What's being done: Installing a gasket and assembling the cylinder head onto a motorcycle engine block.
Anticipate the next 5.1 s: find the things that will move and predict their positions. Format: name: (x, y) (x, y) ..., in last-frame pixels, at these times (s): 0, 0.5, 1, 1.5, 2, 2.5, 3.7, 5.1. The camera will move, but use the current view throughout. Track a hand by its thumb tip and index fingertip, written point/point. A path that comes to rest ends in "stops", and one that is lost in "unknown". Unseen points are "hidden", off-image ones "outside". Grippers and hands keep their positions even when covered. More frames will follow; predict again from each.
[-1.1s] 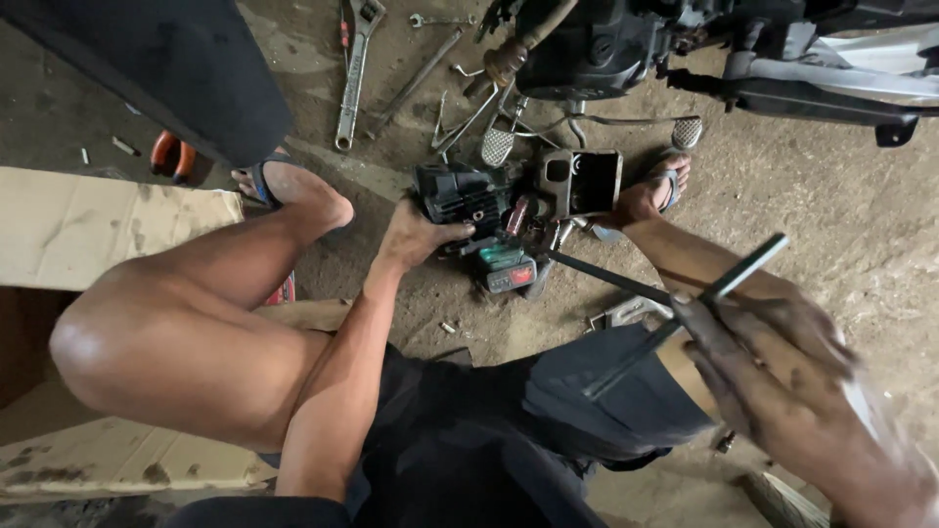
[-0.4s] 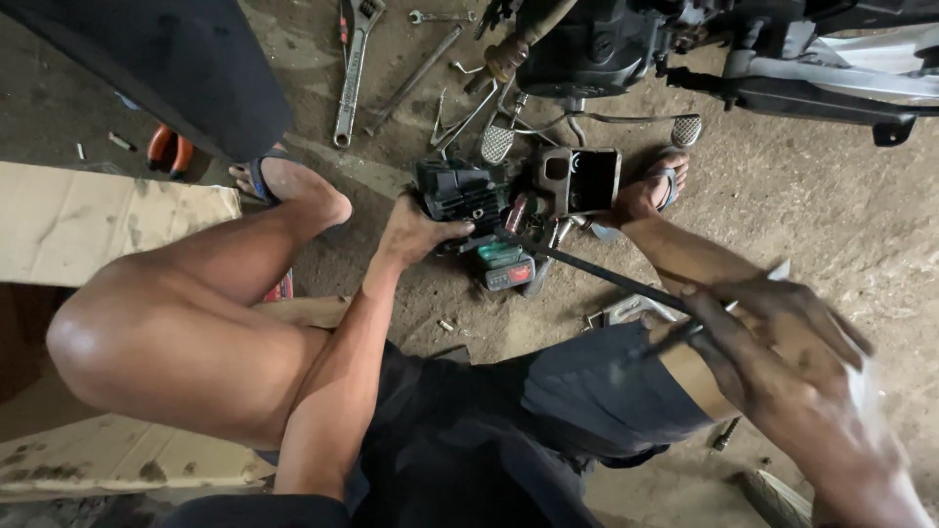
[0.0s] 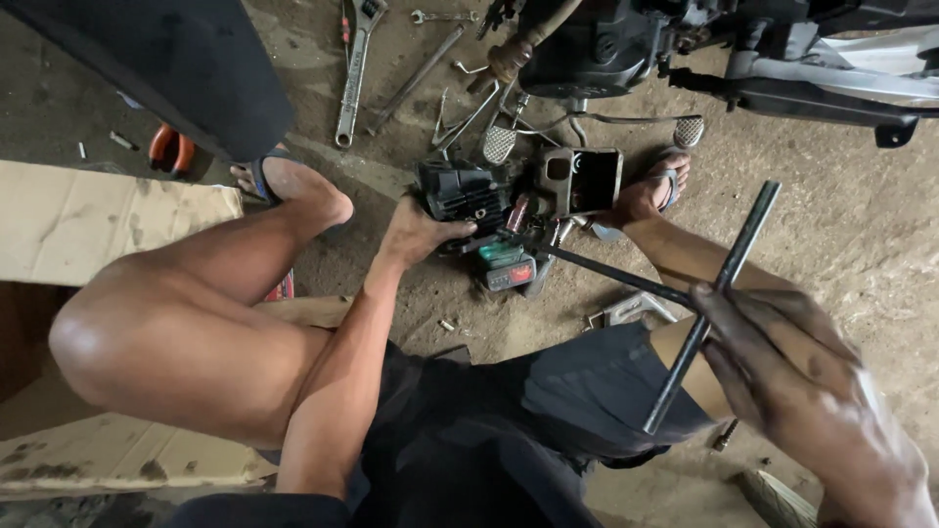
T-handle socket wrench: (634, 280) (633, 285) (631, 285) (638, 285) (642, 293) (636, 299) (637, 289) (581, 290)
right hand: (720, 349)/(704, 293) (723, 345)/(712, 302) (713, 321)/(724, 268) (713, 328)/(740, 266) (710, 333)/(775, 248) (721, 358)/(712, 309) (718, 355)/(715, 308) (628, 337)/(633, 300)

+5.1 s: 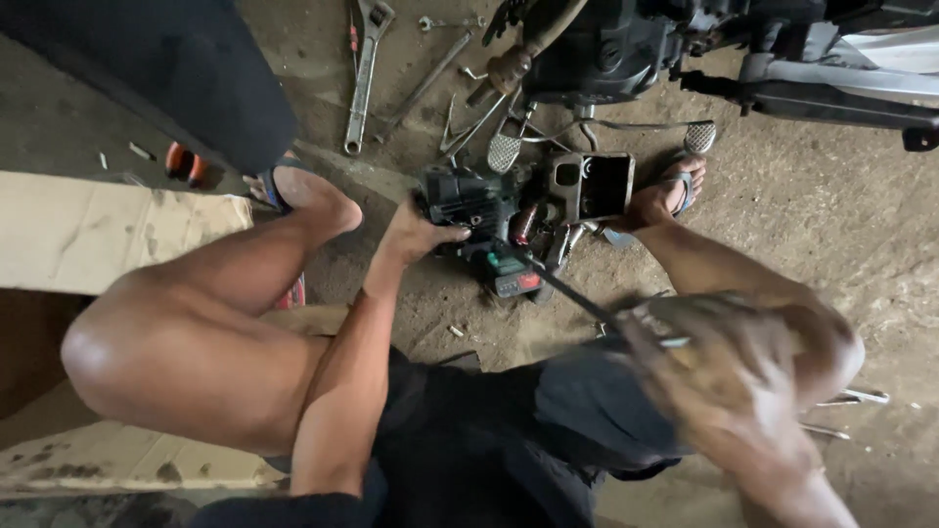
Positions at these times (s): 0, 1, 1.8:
T-handle socket wrench: (582, 301) (531, 244) (524, 243)
black finned cylinder head: (467, 207) (461, 187) (456, 188)
left hand: (461, 237)/(457, 198) (471, 190)/(464, 180) (465, 191)/(439, 180)
right hand: (631, 348)/(634, 312) (554, 294)/(555, 266) (527, 267)/(541, 233)

